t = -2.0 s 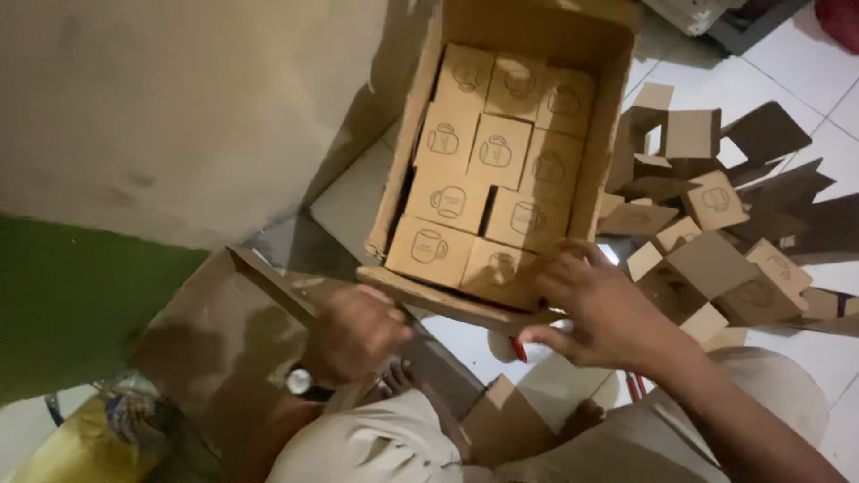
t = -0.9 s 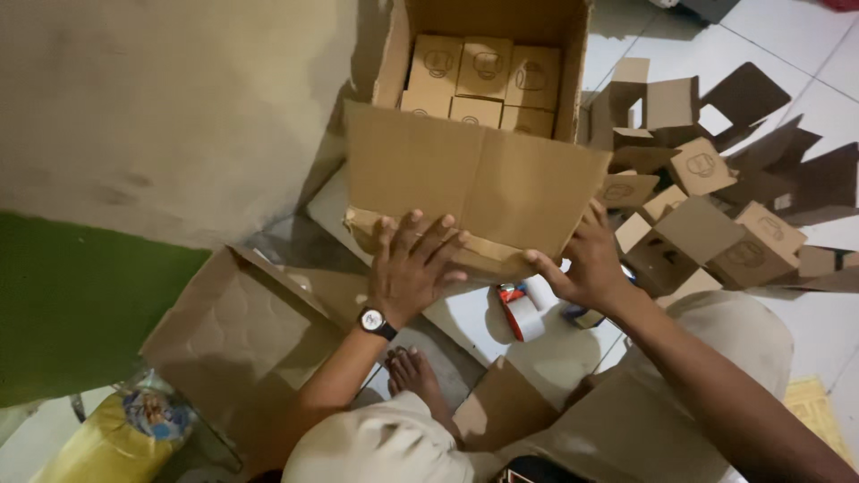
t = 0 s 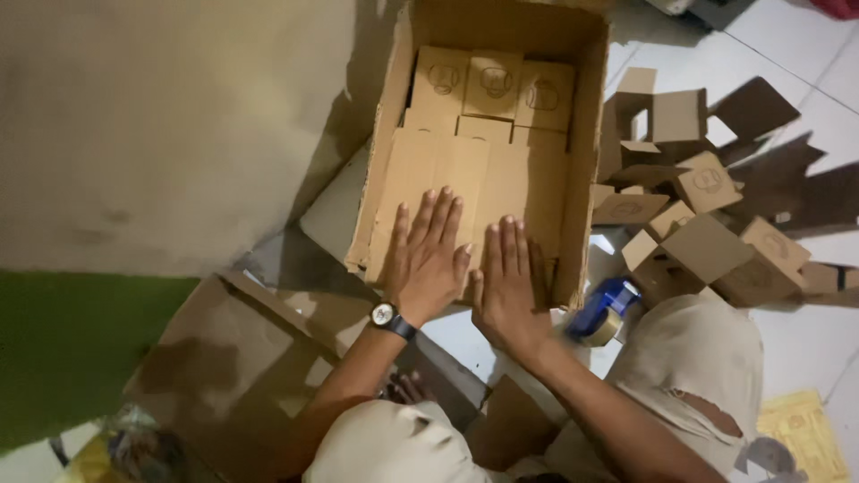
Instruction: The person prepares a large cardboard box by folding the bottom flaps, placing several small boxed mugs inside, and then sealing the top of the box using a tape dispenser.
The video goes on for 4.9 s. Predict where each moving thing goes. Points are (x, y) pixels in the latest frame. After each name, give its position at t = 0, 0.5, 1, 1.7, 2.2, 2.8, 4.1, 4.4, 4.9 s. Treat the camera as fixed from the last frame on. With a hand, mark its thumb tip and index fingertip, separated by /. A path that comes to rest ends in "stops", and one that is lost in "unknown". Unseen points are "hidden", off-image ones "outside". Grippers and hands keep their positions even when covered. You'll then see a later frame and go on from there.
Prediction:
large cardboard box: (481, 161) (477, 155) (470, 158) (480, 164) (475, 163) (488, 184) (478, 178) (472, 186) (471, 180)
left hand: (471, 254)/(464, 208) (473, 236)/(470, 186) (487, 240)/(465, 175) (486, 235)/(460, 170) (479, 216)/(459, 166) (428, 148)/(416, 107) (450, 179)/(441, 146) (452, 250)/(440, 194) (462, 328)/(453, 241)
right hand: (479, 281)/(494, 234) (531, 78)/(547, 47) (580, 16)/outside (598, 58)/(582, 39) outside (445, 112)/(442, 104) (447, 158)/(480, 114) (450, 182)/(475, 146) (459, 202)/(470, 165)

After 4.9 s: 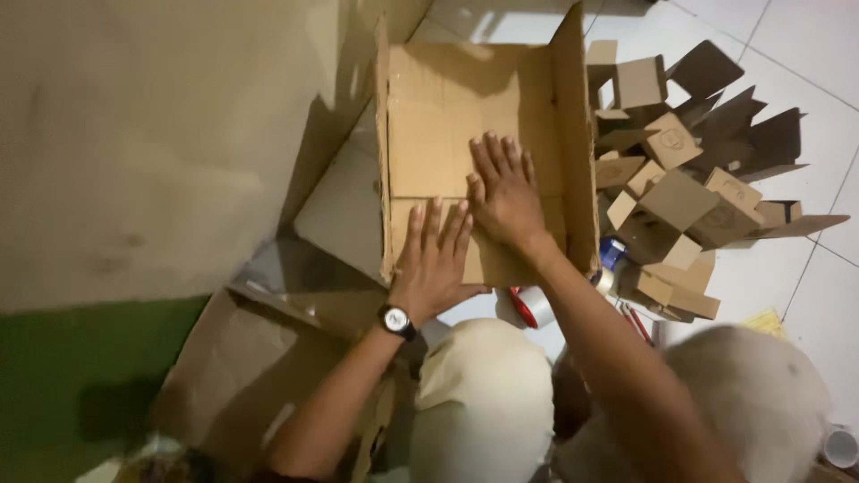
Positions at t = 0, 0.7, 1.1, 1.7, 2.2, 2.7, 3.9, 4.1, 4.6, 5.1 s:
large cardboard box: (481, 161) (494, 145) (503, 166) (497, 154) stops
red and blue tape dispenser: (526, 306) (526, 306) (534, 303) (562, 329) (640, 334) (679, 403) (568, 189) (534, 152) (497, 137) (501, 134)
left hand: (490, 301)/(473, 221) (519, 281)/(495, 198) (531, 292)/(514, 197) (522, 226)/(498, 183) (602, 303)/(680, 274) (660, 365)/(654, 353) outside outside (457, 15)/(443, 23) (459, 22)/(452, 28)
right hand: (470, 184)/(474, 147) (515, 207)/(500, 177) (519, 312)/(554, 302) (576, 350)/(593, 317) (665, 357)/(653, 297) (731, 392)/(638, 330) (541, 216)/(574, 193) (510, 183)/(547, 171) (480, 182)/(534, 142) (479, 186)/(535, 143)

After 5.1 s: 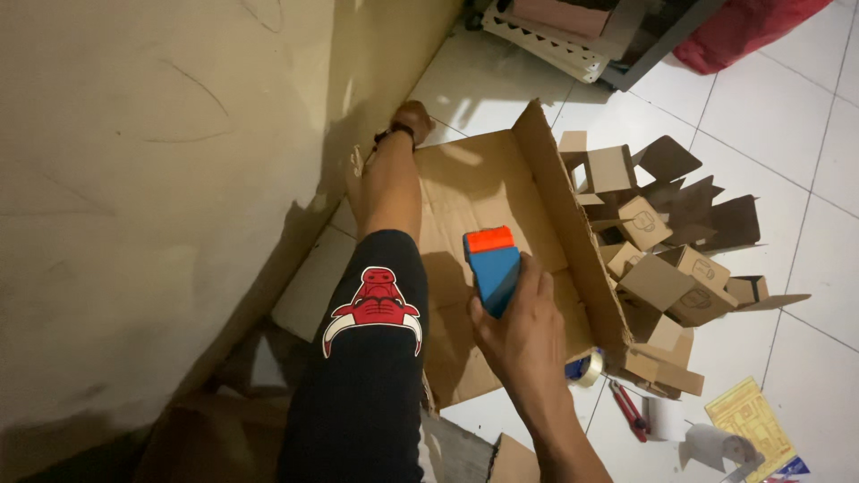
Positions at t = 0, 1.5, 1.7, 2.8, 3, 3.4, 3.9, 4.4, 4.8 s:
red and blue tape dispenser: (494, 268) (545, 428) (546, 431) (532, 418) (524, 409) (525, 427) (533, 451) (513, 452) (539, 396)
left hand: (441, 128)/(434, 131) (497, 155)/(461, 156) (498, 175)/(472, 135) (547, 306)/(502, 267) (529, 324)/(493, 284) (549, 401)/(508, 321) (539, 412)/(512, 316) (531, 370)/(522, 326) (520, 392)/(555, 384)
right hand: (472, 310)/(524, 265) (531, 473)/(566, 431) (534, 466)/(563, 432) (515, 446)/(549, 409) (508, 446)/(543, 407) (500, 464)/(537, 423) (516, 477)/(543, 455) (502, 455)/(513, 431) (525, 402)/(551, 380)

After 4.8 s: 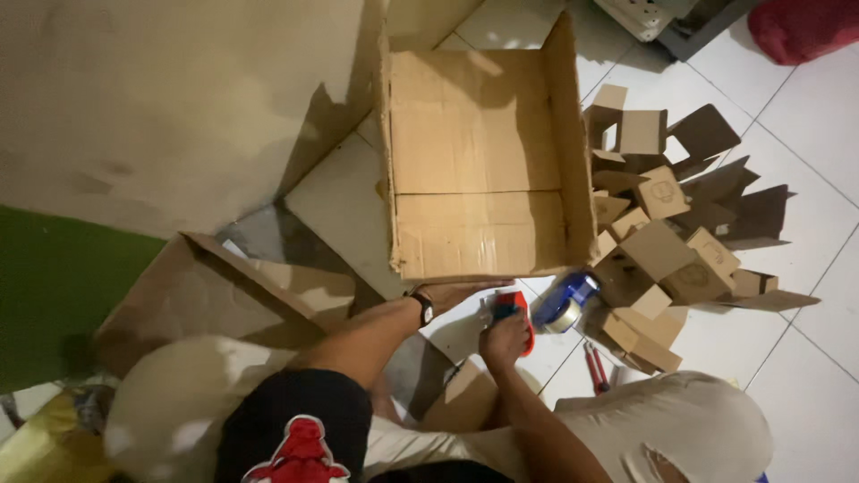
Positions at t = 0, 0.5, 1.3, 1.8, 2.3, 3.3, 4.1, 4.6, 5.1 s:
large cardboard box: (483, 164) (480, 162) (473, 165) (484, 160) (468, 162) (475, 171) (471, 165) (464, 168) (464, 162)
cardboard flap piece with handwriting: hidden hidden hidden (395, 157) (345, 150) (497, 67) (468, 145) (455, 152) (483, 147)
strip of old brown tape: hidden hidden hidden hidden hidden (435, 74) (438, 69) (421, 44) (357, 31)
left hand: (486, 293)/(520, 293) (461, 359)/(445, 360) (442, 158)/(429, 123) (357, 168)/(355, 180) (319, 192)/(316, 176) (550, 187)/(515, 135) (449, 113)/(418, 85) (401, 60)/(390, 75) outside/(305, 43)
right hand: (497, 328)/(527, 315) (601, 256)/(608, 262) (507, 168)/(505, 136) (567, 162)/(587, 186) (455, 206)/(460, 158) (512, 148)/(533, 151) (573, 127)/(534, 129) (489, 173)/(492, 153) (508, 172)/(510, 152)

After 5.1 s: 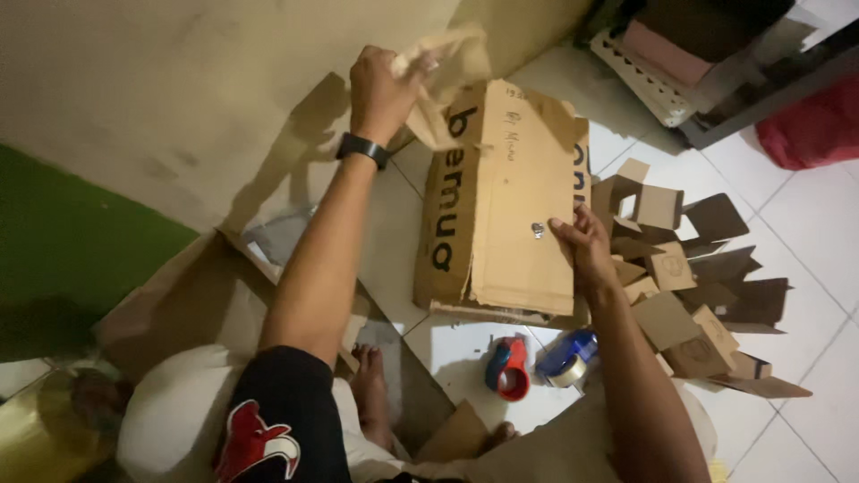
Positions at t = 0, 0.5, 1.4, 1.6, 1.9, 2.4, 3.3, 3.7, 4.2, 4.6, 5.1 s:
large cardboard box: (499, 208) (504, 214) (524, 211) (526, 205) (518, 210) (518, 207) (519, 206) (526, 211) (523, 213) (531, 212) (530, 217)
cardboard flap piece with handwriting: (526, 199) (528, 198) (537, 199) (541, 197) (539, 208) (538, 205) (544, 204) (553, 200) (643, 249) (643, 267) (580, 339)
strip of old brown tape: (440, 78) (400, 197) (363, 220) stops
left hand: (429, 40)/(393, 79) (373, 147)/(363, 170) (496, 205)/(489, 165) (495, 212)/(491, 170) (505, 218)/(514, 186) (528, 200)/(515, 154) (495, 221)/(431, 193) (504, 228)/(441, 199) (496, 233)/(438, 204) (500, 224)/(440, 199) (481, 235)/(445, 197)
right hand: (551, 226)/(553, 208) (555, 220)/(562, 201) (574, 234)/(573, 203) (580, 229)/(567, 203) (585, 224)/(581, 199) (575, 225)/(580, 219) (569, 223)/(577, 207) (579, 219)/(581, 206) (663, 267)/(667, 255) (642, 282)/(670, 271) (584, 272)/(620, 239)

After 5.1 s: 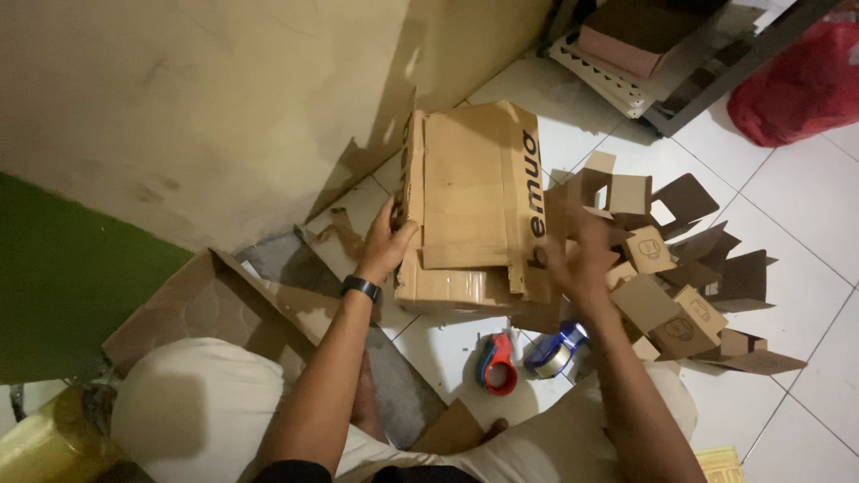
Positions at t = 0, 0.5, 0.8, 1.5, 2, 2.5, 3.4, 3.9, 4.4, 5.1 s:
large cardboard box: (472, 208) (489, 206) (492, 209) (490, 208) (488, 208) (487, 202) (493, 209) (493, 205) (469, 200) (472, 200)
cardboard flap piece with handwriting: (540, 317) (540, 317) (540, 317) (578, 310) (506, 136) (456, 190) (465, 202) (463, 200) (456, 263) hidden
left hand: (425, 227)/(398, 199) (430, 227)/(407, 191) (456, 235)/(430, 206) (439, 232)/(423, 198) (418, 221)/(411, 194) (406, 210)/(399, 191) (437, 228)/(432, 204) (435, 210)/(432, 185) (420, 196)/(420, 173) (432, 203)/(433, 175)
right hand: (533, 256)/(557, 220) (573, 248)/(597, 231) (608, 229)/(640, 232) (596, 303)/(604, 302) (495, 261)/(503, 223) (428, 259)/(424, 216) (642, 270)/(667, 257) (587, 225)/(586, 207) (458, 233)/(453, 203) (432, 277)/(427, 224)

